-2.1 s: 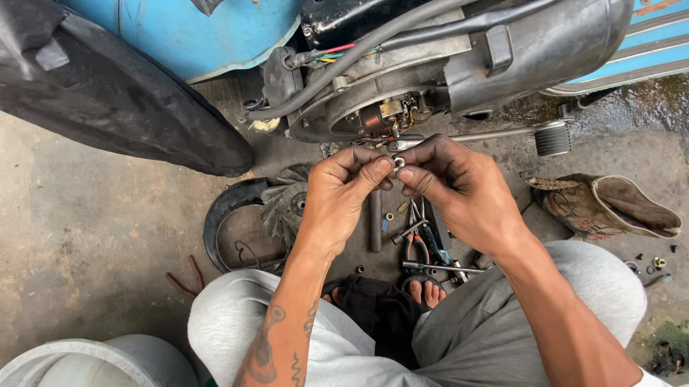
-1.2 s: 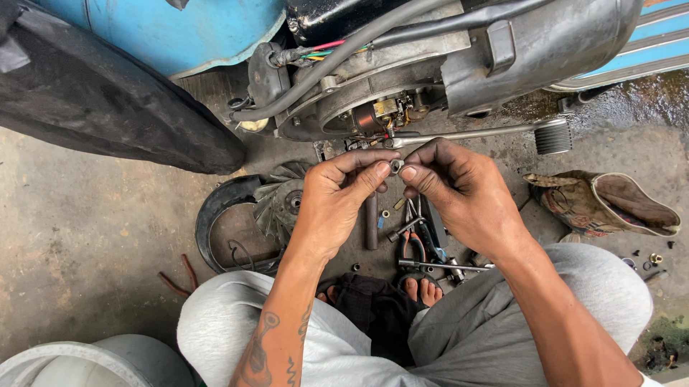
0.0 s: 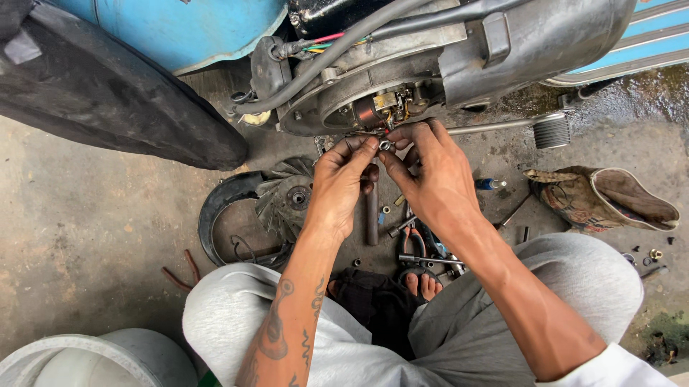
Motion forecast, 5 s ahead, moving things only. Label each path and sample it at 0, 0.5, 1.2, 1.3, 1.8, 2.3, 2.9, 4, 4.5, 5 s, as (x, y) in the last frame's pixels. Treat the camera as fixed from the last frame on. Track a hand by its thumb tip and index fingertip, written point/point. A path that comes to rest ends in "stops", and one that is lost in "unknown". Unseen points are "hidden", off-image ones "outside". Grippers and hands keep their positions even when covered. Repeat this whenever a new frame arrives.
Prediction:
small silver hex nut: (385, 145) (387, 145) (393, 138) stops
left hand: (375, 142)/(377, 145) (381, 144)/(381, 140) (386, 137)/(383, 137) (385, 136)/(382, 136) (383, 128)/(382, 132) (390, 136)/(386, 131) (385, 135)/(384, 127) stops
right hand: (388, 155)/(395, 139) (381, 156)/(398, 141) (388, 145)/(398, 146) (388, 144)/(399, 145) (389, 137)/(395, 140) (396, 126)/(390, 136) (387, 126)/(389, 139) (395, 131)/(391, 140) stops

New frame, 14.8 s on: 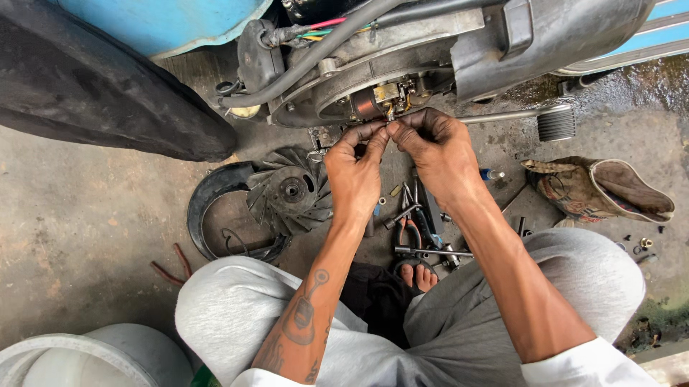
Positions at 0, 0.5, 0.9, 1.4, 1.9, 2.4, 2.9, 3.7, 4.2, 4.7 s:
left hand: (388, 128)/(387, 122) (383, 129)/(385, 123) (382, 128)/(385, 124) (383, 126)/(384, 122) (374, 122)/(382, 124) (381, 125)/(390, 129) (386, 124)/(403, 128) (387, 115)/(403, 117) (389, 112)/(393, 116) (372, 117)/(379, 127)
right hand: (388, 124)/(393, 130) (389, 121)/(391, 130) (392, 121)/(390, 129) (399, 118)/(391, 133) (385, 120)/(396, 131) (390, 120)/(388, 141) (417, 166)/(420, 172) (405, 151)/(409, 155) (391, 135)/(403, 123) (382, 124)/(397, 123)

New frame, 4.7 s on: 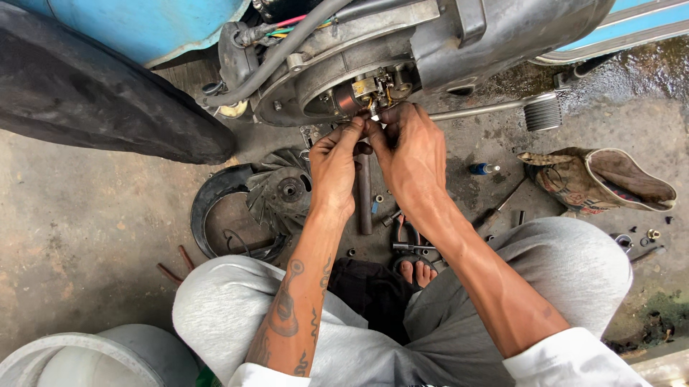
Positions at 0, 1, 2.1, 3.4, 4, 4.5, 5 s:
left hand: (361, 119)/(368, 128) (363, 120)/(368, 119) (363, 123)/(366, 114) (375, 125)/(369, 120) stops
right hand: (370, 125)/(385, 123) (369, 124)/(381, 127) (376, 116)/(372, 133) (378, 117)/(370, 130) (374, 120)/(376, 128) (384, 118)/(374, 130) (382, 118)/(375, 129)

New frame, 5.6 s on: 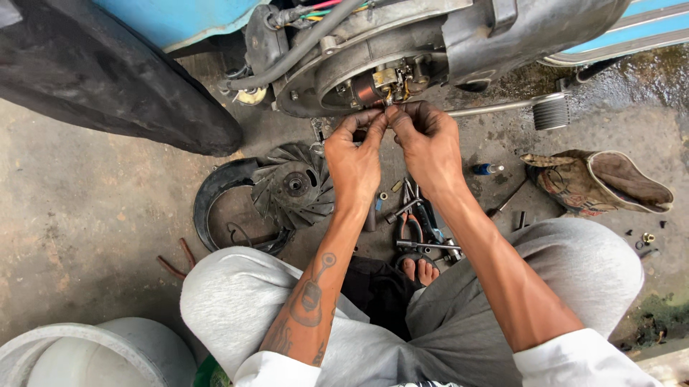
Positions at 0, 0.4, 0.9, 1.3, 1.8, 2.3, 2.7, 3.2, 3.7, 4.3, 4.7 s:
right hand: (392, 109)/(389, 122) (398, 108)/(391, 120) (395, 106)/(386, 124) (394, 104)/(386, 122) (388, 110)/(388, 121) (392, 107)/(386, 117) (409, 105)/(393, 120) (396, 107)/(383, 125) (387, 103)/(389, 118) (409, 105)/(394, 120) (394, 114)/(390, 124)

